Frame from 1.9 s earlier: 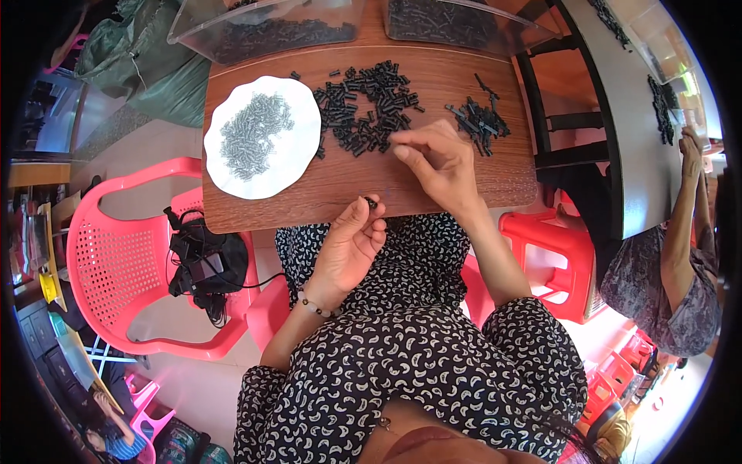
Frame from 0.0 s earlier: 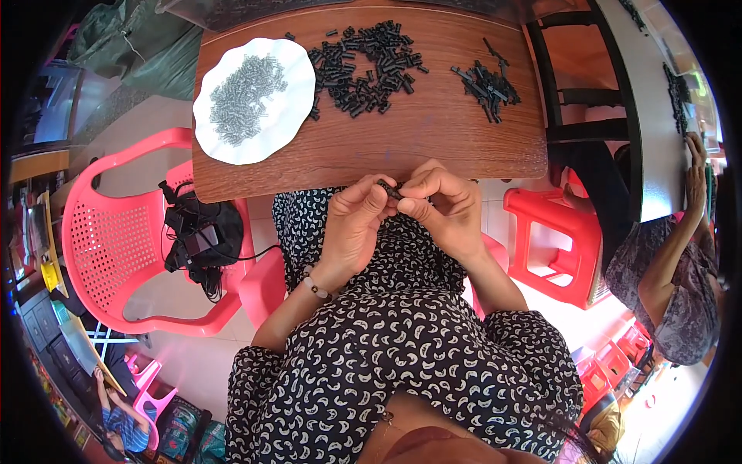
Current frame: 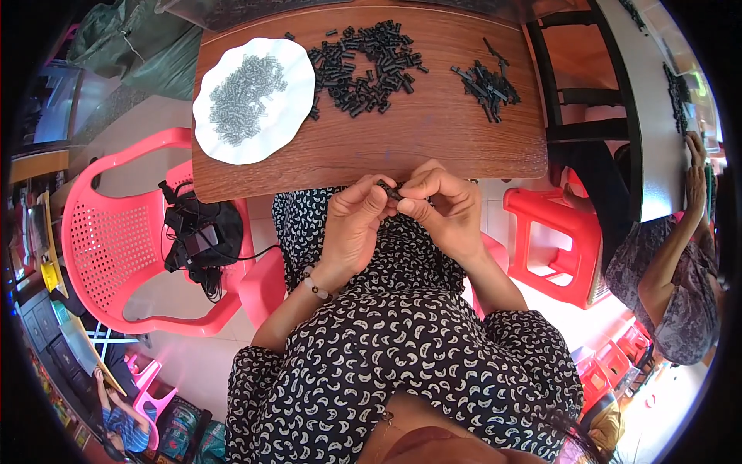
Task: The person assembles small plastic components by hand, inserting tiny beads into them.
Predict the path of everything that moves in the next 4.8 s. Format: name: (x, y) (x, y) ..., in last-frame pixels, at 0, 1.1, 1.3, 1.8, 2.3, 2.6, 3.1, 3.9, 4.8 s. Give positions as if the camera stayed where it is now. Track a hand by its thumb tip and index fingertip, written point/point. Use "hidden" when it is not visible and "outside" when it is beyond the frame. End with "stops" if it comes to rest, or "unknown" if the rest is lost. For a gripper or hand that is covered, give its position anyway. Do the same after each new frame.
small black plastic tube: (384, 186) (390, 210) (391, 207) (380, 191) (384, 181) hidden hidden hidden hidden
small black plastic insert: (395, 194) (397, 216) (396, 210) (391, 197) (394, 186) hidden hidden hidden hidden
small black plastic tube: hidden hidden hidden hidden hidden hidden hidden (409, 94) (375, 165)
left hand: (375, 190)/(392, 181) (376, 212)/(393, 210) (377, 208)/(394, 207) (374, 201)/(391, 189) (373, 190)/(388, 173) (349, 160)/(370, 154) (352, 159)/(372, 156) (361, 164)/(376, 160) (377, 175)/(380, 152)
right hand: (398, 208)/(404, 200) (391, 232)/(380, 201) (387, 224)/(378, 198) (397, 220)/(399, 176) (395, 193)/(404, 183) (433, 67)/(447, 59) outside (418, 102)/(427, 96) (386, 168)/(380, 167)

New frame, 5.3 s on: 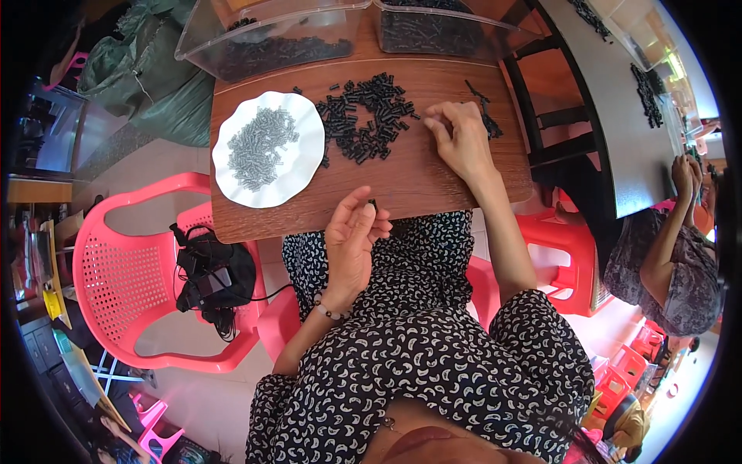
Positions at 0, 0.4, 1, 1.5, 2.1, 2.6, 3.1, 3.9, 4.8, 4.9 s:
small black plastic tube: (372, 204) (367, 209) (349, 217) (329, 213) (359, 214) (360, 211) (359, 210) (368, 209) (377, 222) (377, 223)
small black plastic insert: hidden hidden hidden hidden hidden hidden hidden (393, 208) (388, 229) (388, 230)
tiny metal spring: hidden hidden hidden (311, 168) (360, 214) hidden hidden hidden hidden hidden
left hand: (366, 208)/(373, 195) (366, 216)/(368, 199) (339, 219)/(352, 206) (316, 216)/(335, 209) (348, 216)/(363, 209) (350, 212)/(364, 201) (350, 212)/(364, 201) (358, 213)/(372, 202) (371, 228)/(384, 219) (372, 228)/(385, 221)
right hand: (432, 123)/(433, 115) (388, 123)/(386, 114) (292, 148)/(291, 142) (324, 169)/(322, 163) (373, 214)/(374, 205) (413, 135)/(414, 129) (421, 117)/(419, 109) (402, 215)/(397, 201) (396, 241)/(398, 232) (396, 241)/(399, 233)

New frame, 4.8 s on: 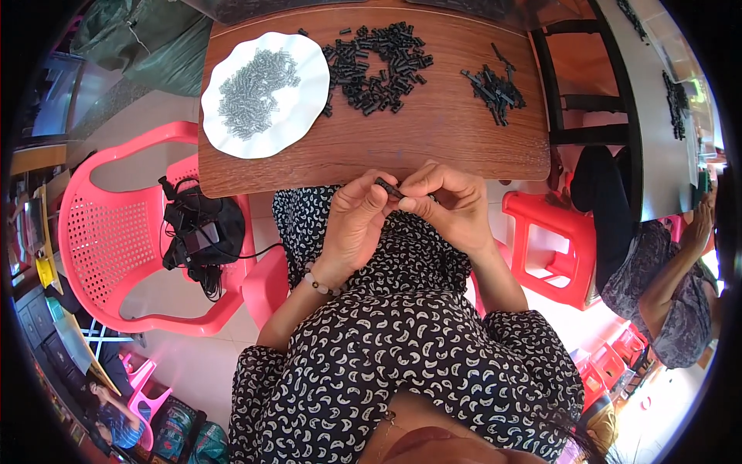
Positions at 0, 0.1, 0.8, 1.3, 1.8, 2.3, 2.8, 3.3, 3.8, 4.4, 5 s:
small black plastic tube: (383, 183) (383, 184) (386, 206) (395, 215) (388, 202) (397, 185) hidden hidden hidden hidden hidden
small black plastic insert: (395, 193) (396, 193) (397, 216) (402, 222) (400, 210) (408, 187) hidden hidden hidden hidden hidden
small black plastic tube: hidden hidden hidden hidden hidden hidden hidden hidden hidden (404, 115) (391, 159)
left hand: (376, 189)/(392, 180) (377, 189)/(393, 182) (385, 217)/(398, 210) (391, 223)/(395, 216) (390, 214)/(400, 200) (395, 197)/(403, 177) (364, 152)/(382, 146) (369, 154)/(389, 149) (372, 155)/(394, 151) (381, 156)/(388, 136) (380, 171)/(380, 150)
right hand: (404, 206)/(407, 196) (403, 207)/(407, 198) (396, 225)/(390, 184) (397, 236)/(384, 207) (401, 226)/(403, 175) (412, 195)/(420, 184) outside (461, 21)/(457, 12) (436, 67)/(435, 56) (418, 117)/(413, 108) (403, 161)/(393, 153)

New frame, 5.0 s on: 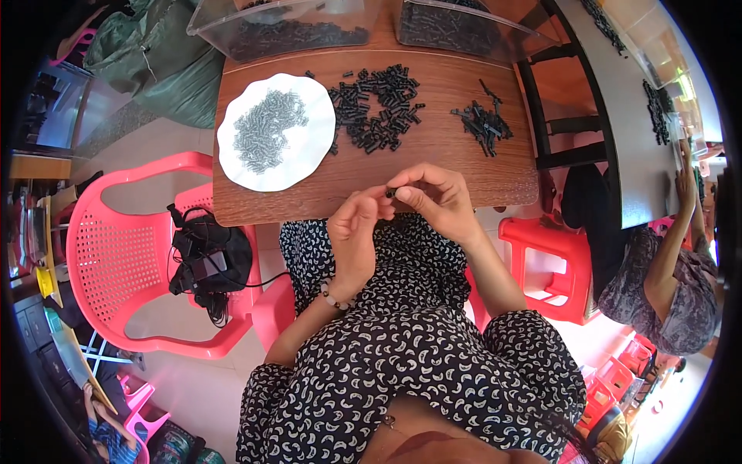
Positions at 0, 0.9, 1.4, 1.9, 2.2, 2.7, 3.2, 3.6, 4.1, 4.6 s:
small black plastic tube: (391, 193) (371, 218) (352, 222) (353, 221) (354, 223) (329, 207) (345, 208) (346, 209) (355, 210) (344, 208)
tiny metal spring: hidden hidden hidden hidden (289, 140) (327, 211) (345, 211) (345, 215) (355, 214) (355, 215)
left hand: (382, 203)/(382, 185) (362, 215)/(376, 207) (342, 218)/(356, 212) (341, 220)/(356, 214) (341, 221)/(357, 213) (319, 213)/(331, 201) (335, 213)/(345, 200) (336, 215)/(347, 204) (345, 209)/(356, 204) (334, 207)/(349, 201)
right hand: (401, 194)/(393, 187) (372, 161)/(367, 151) (330, 137)/(322, 130) (299, 143)/(297, 139) (301, 138)/(299, 133) (343, 209)/(341, 201) (362, 213)/(360, 208) (360, 220)/(357, 209) (369, 217)/(364, 202) (369, 225)/(367, 211)

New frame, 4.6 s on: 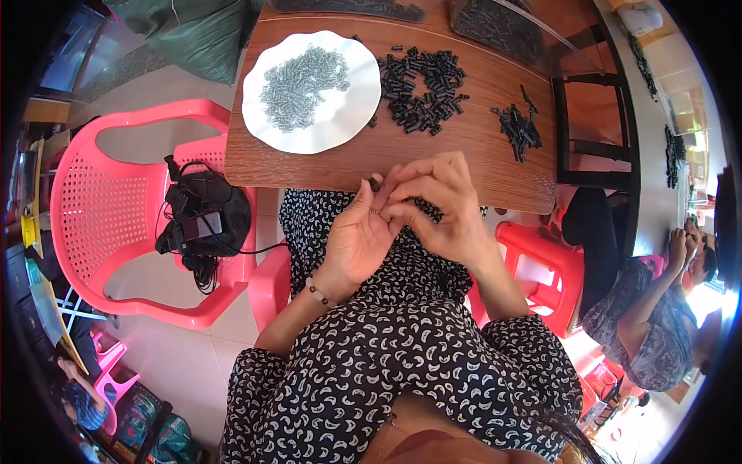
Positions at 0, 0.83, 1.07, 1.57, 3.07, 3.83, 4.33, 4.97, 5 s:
small black plastic tube: (373, 184) (382, 189) (384, 192) (385, 195) (384, 195) (386, 196) (388, 196) (390, 180) (392, 180)
left hand: (363, 182)/(380, 178) (370, 186)/(386, 183) (374, 189)/(389, 186) (372, 194)/(387, 190) (372, 192)/(388, 190) (373, 192)/(390, 191) (376, 191)/(395, 189) (376, 181)/(391, 175) (379, 181)/(394, 175)
right hand: (402, 207)/(404, 192) (400, 205)/(405, 198) (400, 204)/(405, 197) (432, 153)/(436, 144) (456, 107)/(458, 103) (448, 123)/(445, 115) (445, 125)/(446, 117) (440, 159)/(446, 148) (437, 166)/(444, 155)

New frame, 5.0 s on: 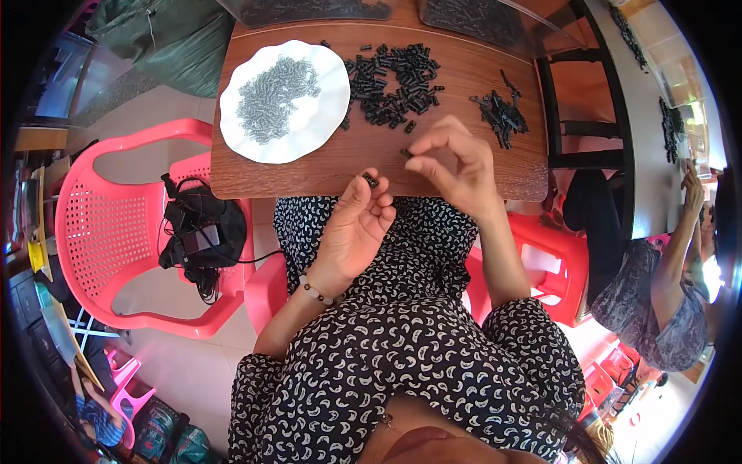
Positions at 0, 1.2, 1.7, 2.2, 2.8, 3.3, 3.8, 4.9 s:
small black plastic tube: (370, 180) (387, 194) (388, 198) (395, 211) (397, 200) (400, 195) (416, 163) hidden
small black plastic insert: (406, 153) (395, 204) (397, 208) (402, 218) (403, 210) (411, 200) (427, 168) hidden
left hand: (355, 182)/(371, 174) (380, 197)/(392, 192) (381, 202)/(395, 199) (384, 214)/(401, 213) (384, 203)/(403, 193) (385, 200)/(399, 187) (379, 186)/(394, 181) (373, 185)/(385, 182)
right hand: (413, 162)/(418, 149) (397, 213)/(404, 204) (398, 212)/(396, 178) (397, 230)/(387, 202) (403, 223)/(397, 182) (407, 211)/(416, 195) (429, 172)/(439, 162) (425, 77)/(418, 64)

